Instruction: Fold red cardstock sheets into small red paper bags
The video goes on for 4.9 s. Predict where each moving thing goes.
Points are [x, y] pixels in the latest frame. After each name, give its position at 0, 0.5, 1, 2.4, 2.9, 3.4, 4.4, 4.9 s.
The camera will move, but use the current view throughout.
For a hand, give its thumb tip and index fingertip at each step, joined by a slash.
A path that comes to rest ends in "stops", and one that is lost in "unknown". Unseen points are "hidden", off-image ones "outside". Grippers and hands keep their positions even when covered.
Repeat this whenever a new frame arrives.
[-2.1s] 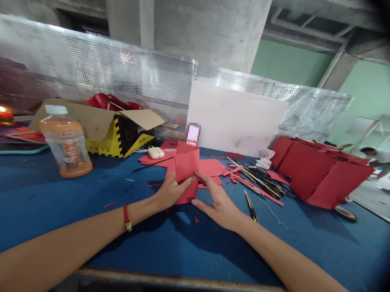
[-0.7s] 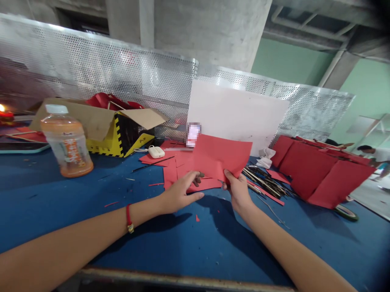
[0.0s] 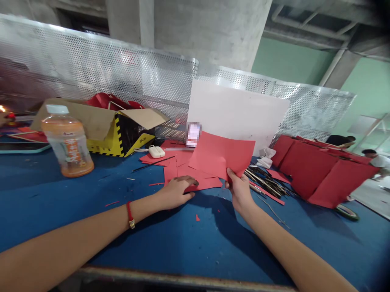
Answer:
folded red cardstock bag piece: [222, 157] [221, 157] [220, 156] [215, 159] [214, 160] [213, 161] stops
left hand: [194, 193]/[198, 185] [190, 191]/[195, 182] [187, 187]/[194, 181] [186, 186]/[198, 181] [186, 186]/[197, 182] [191, 183]/[193, 182] unknown
right hand: [227, 168]/[230, 172] [225, 168]/[229, 171] [225, 168]/[229, 173] [220, 170]/[224, 173] [220, 170]/[223, 174] [219, 170]/[223, 175] stops

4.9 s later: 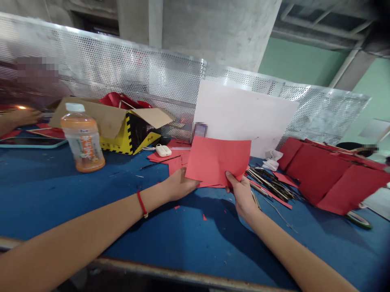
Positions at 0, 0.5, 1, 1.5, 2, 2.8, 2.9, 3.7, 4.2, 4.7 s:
left hand: [200, 182]/[201, 182] [204, 181]/[205, 180] [202, 183]/[203, 184] [203, 185]/[203, 188] [205, 187]/[204, 190] [204, 197]/[209, 188] [204, 197]/[208, 188] [203, 196]/[207, 186] [199, 181]/[201, 179] unknown

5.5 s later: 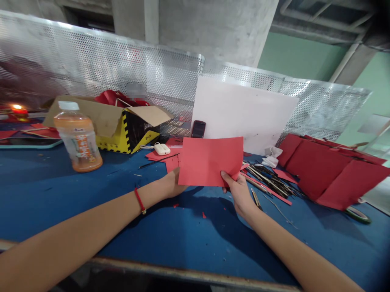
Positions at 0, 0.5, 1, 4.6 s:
left hand: [198, 175]/[204, 174] [195, 175]/[203, 172] [193, 177]/[201, 176] [196, 181]/[198, 180]

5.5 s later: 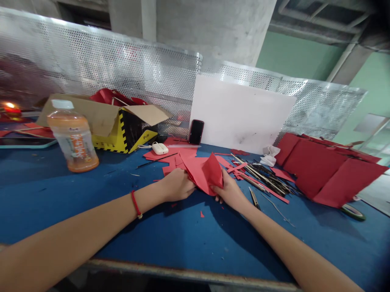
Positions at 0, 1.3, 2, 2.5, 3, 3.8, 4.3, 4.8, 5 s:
left hand: [196, 185]/[196, 185] [198, 190]/[203, 183] [195, 180]/[200, 179] [185, 177]/[210, 168] [195, 189]/[197, 179] [193, 183]/[193, 183] [192, 181]/[194, 181] stops
right hand: [212, 187]/[212, 168] [215, 179]/[219, 172] [216, 178]/[218, 174] [217, 175]/[217, 170] [215, 178]/[214, 169] stops

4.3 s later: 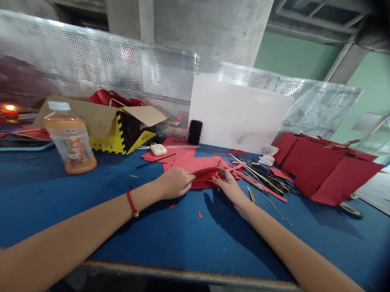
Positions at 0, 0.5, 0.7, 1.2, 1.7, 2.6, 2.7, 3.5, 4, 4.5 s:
right hand: [213, 178]/[215, 170] [213, 179]/[214, 170] [212, 178]/[214, 170] [212, 179]/[213, 170] [209, 183]/[211, 175] stops

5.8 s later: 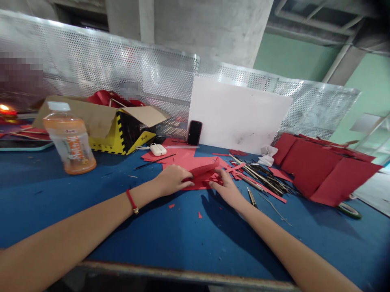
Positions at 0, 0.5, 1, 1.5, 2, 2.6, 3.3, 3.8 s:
folded red cardstock bag piece: [199, 172] [199, 172] [200, 173] [199, 173] [196, 178] stops
left hand: [193, 184]/[192, 180] [192, 185]/[192, 179] [190, 179]/[192, 179] [197, 179]/[200, 182] [202, 190]/[202, 184] [203, 192]/[202, 182] stops

